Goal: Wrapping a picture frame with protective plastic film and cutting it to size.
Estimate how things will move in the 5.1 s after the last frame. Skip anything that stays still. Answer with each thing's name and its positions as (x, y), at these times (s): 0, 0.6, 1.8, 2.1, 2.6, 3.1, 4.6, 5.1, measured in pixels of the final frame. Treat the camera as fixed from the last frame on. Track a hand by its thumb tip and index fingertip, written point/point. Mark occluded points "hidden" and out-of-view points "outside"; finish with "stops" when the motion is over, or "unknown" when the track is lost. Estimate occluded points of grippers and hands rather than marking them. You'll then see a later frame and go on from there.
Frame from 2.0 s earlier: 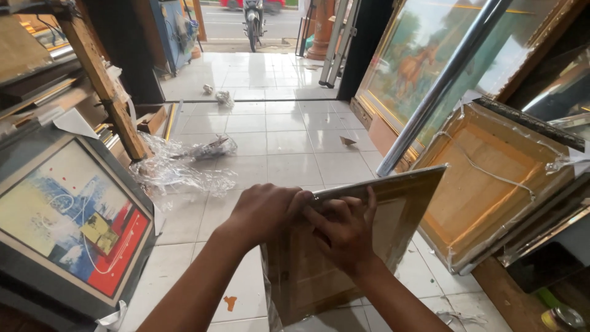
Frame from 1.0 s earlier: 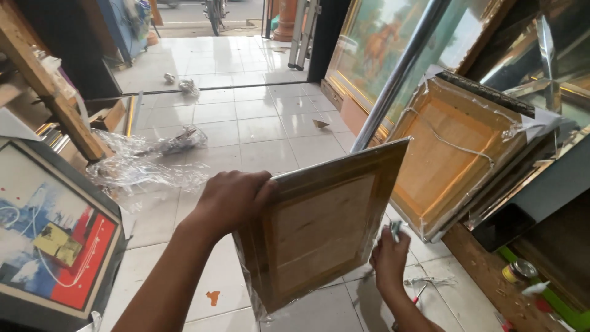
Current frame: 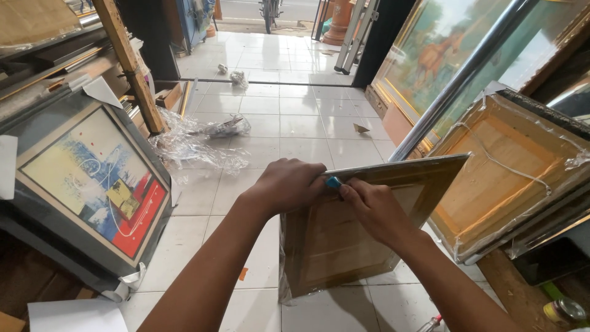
plastic-wrapped brown picture frame: (352, 231) (356, 231) (364, 220) (363, 221) (360, 223) (363, 225) (358, 225) (357, 225)
metal stapler with blue ends: (346, 188) (351, 187) (397, 207) (395, 175) (377, 177) (376, 179) (324, 191) (322, 200)
left hand: (323, 176)/(323, 177) (335, 184)/(318, 186) (356, 161)/(346, 139) (351, 169)/(338, 172) (348, 169)/(342, 171) (361, 173)/(347, 173) (279, 192)/(287, 187) (276, 195)/(285, 189)
right hand: (343, 180)/(348, 203) (346, 184)/(355, 205) (403, 163)/(392, 188) (383, 173)/(380, 167) (375, 174)/(374, 177) (373, 174)/(377, 183) (314, 187)/(303, 184) (307, 189)/(301, 185)

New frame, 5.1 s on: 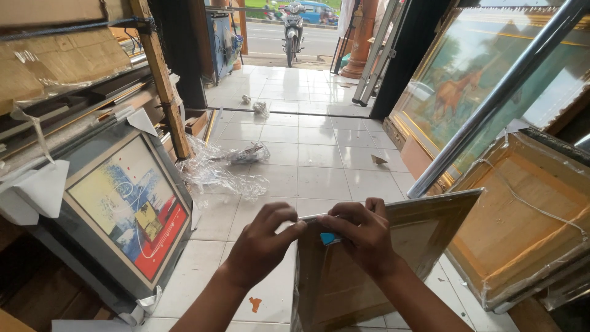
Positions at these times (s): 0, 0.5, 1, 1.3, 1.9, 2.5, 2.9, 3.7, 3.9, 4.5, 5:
plastic-wrapped brown picture frame: (373, 266) (377, 275) (376, 272) (376, 273) (374, 275) (374, 278) (375, 278) (363, 262) (363, 262) (362, 267) (363, 270)
metal stapler with blue ends: (338, 237) (362, 241) (355, 256) (342, 265) (328, 237) (325, 237) (327, 241) (362, 216) (366, 216) (374, 250) (353, 230)
left hand: (294, 230)/(303, 225) (324, 231)/(306, 236) (298, 227)/(306, 222) (294, 233)/(300, 225) (304, 241)/(305, 233) (311, 247)/(284, 220) (312, 249)/(287, 212) (314, 226)/(310, 219) (311, 225)/(310, 221) (323, 220)/(325, 218) (321, 228)/(326, 222)
right hand: (324, 225)/(319, 221) (359, 224)/(355, 210) (362, 200)/(338, 229) (350, 219)/(324, 235) (328, 239)/(333, 236) (324, 242)/(335, 238) (325, 245)/(337, 246) (361, 224)/(339, 197) (358, 217)/(347, 198) (380, 197)/(375, 221) (354, 230)/(345, 232)

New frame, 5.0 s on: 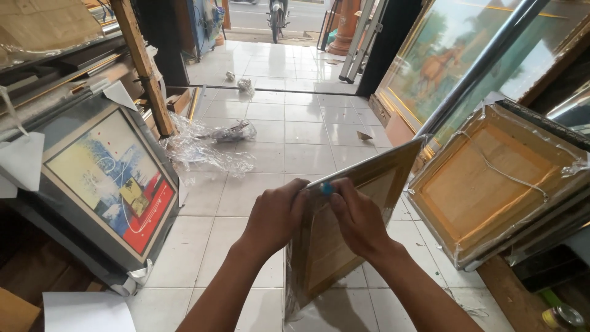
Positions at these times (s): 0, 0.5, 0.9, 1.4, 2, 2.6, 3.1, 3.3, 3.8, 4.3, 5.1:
plastic-wrapped brown picture frame: (343, 229) (339, 229) (332, 232) (332, 228) (322, 149) (299, 210) (301, 221) (300, 222) (301, 220) (296, 221) (305, 224)
metal stapler with blue ends: (334, 193) (328, 201) (327, 200) (337, 184) (424, 153) (431, 178) (395, 162) (408, 154) (416, 155) (418, 168) (384, 171)
left hand: (303, 191)/(309, 186) (308, 200)/(312, 191) (313, 205)/(314, 189) (314, 220)/(293, 180) (215, 152)/(214, 154) (324, 162)/(296, 149) (287, 187)/(282, 155) (218, 162)/(221, 157) (211, 152)/(196, 134) (169, 163)/(179, 158) (345, 181)/(337, 166)
right hand: (335, 192)/(327, 195) (325, 197)/(330, 203) (323, 195)/(332, 203) (327, 197)/(323, 173) (443, 126)/(437, 123) (417, 173)/(418, 166) (391, 173)/(382, 149) (400, 162)/(396, 150) (407, 160)/(405, 158) (413, 164)/(406, 167) (386, 162)/(368, 155)

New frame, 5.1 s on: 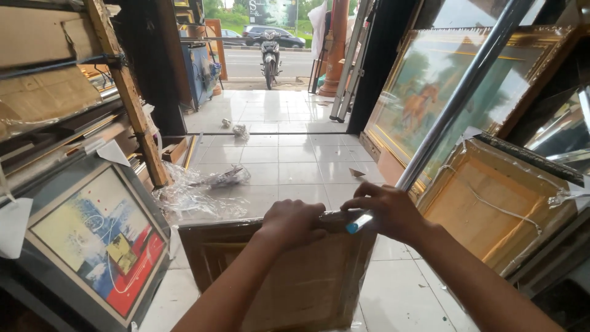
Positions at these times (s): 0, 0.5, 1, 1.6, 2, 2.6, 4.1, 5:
plastic-wrapped brown picture frame: (288, 281) (284, 276) (283, 273) (289, 268) (290, 274) (284, 314) (273, 276) (280, 271)
metal stapler with blue ends: (362, 221) (367, 237) (364, 239) (354, 232) (358, 230) (366, 269) (374, 254) (349, 235)
left hand: (324, 234)/(317, 218) (323, 231)/(316, 216) (314, 220)/(323, 217) (326, 221)/(322, 217) (326, 211)/(311, 219) (336, 275)/(321, 269) (323, 222)/(303, 230) (328, 226)/(306, 236)
right hand: (363, 211)/(345, 206) (356, 221)/(347, 220) (353, 225)/(346, 222) (344, 218)/(340, 216) (340, 221)/(340, 217) (361, 278)/(356, 262) (382, 217)/(366, 228) (350, 237)/(359, 234)

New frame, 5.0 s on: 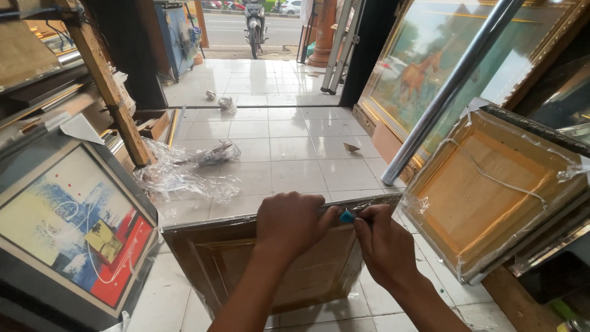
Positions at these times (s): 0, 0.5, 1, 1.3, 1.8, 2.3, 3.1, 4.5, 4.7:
plastic-wrapped brown picture frame: (281, 261) (283, 265) (282, 262) (287, 262) (284, 266) (284, 267) (282, 278) stops
metal stapler with blue ends: (358, 219) (357, 221) (376, 232) (364, 243) (343, 206) (346, 211) (414, 213) (405, 236) (406, 242)
left hand: (336, 210)/(310, 220) (342, 219)/(303, 224) (311, 199)/(305, 182) (315, 197)/(298, 212) (314, 199)/(292, 211) (321, 212)/(294, 216) (299, 218)/(286, 206) (379, 235)/(366, 218) (375, 212)/(368, 220)
right hand: (359, 221)/(369, 217) (355, 222)/(370, 218) (380, 205)/(364, 206) (375, 198)/(365, 221) (338, 212)/(341, 200) (338, 212)/(343, 208) (394, 210)/(409, 198) (399, 218)/(391, 221) (400, 223)/(398, 229)

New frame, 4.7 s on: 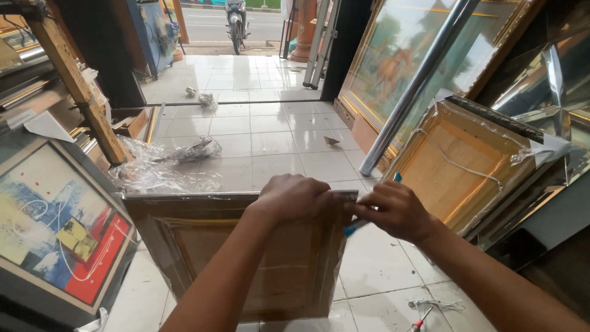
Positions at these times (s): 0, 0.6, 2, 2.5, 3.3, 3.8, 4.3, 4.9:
metal stapler with blue ends: (361, 221) (380, 222) (359, 215) (357, 213) (348, 228) (336, 205) (335, 206) (401, 191)
left hand: (330, 194)/(327, 203) (329, 195)/(327, 197) (328, 206)/(323, 210) (334, 212)/(325, 210) (302, 184)/(294, 201) (302, 193)/(296, 201) (310, 207)/(295, 206) (311, 211)/(296, 196)
right hand: (356, 204)/(355, 210) (379, 193)/(372, 192) (344, 213)/(361, 220) (344, 214)/(358, 224) (349, 176)/(348, 202) (328, 203)/(337, 201) (326, 202)/(337, 200) (364, 185)/(375, 184)

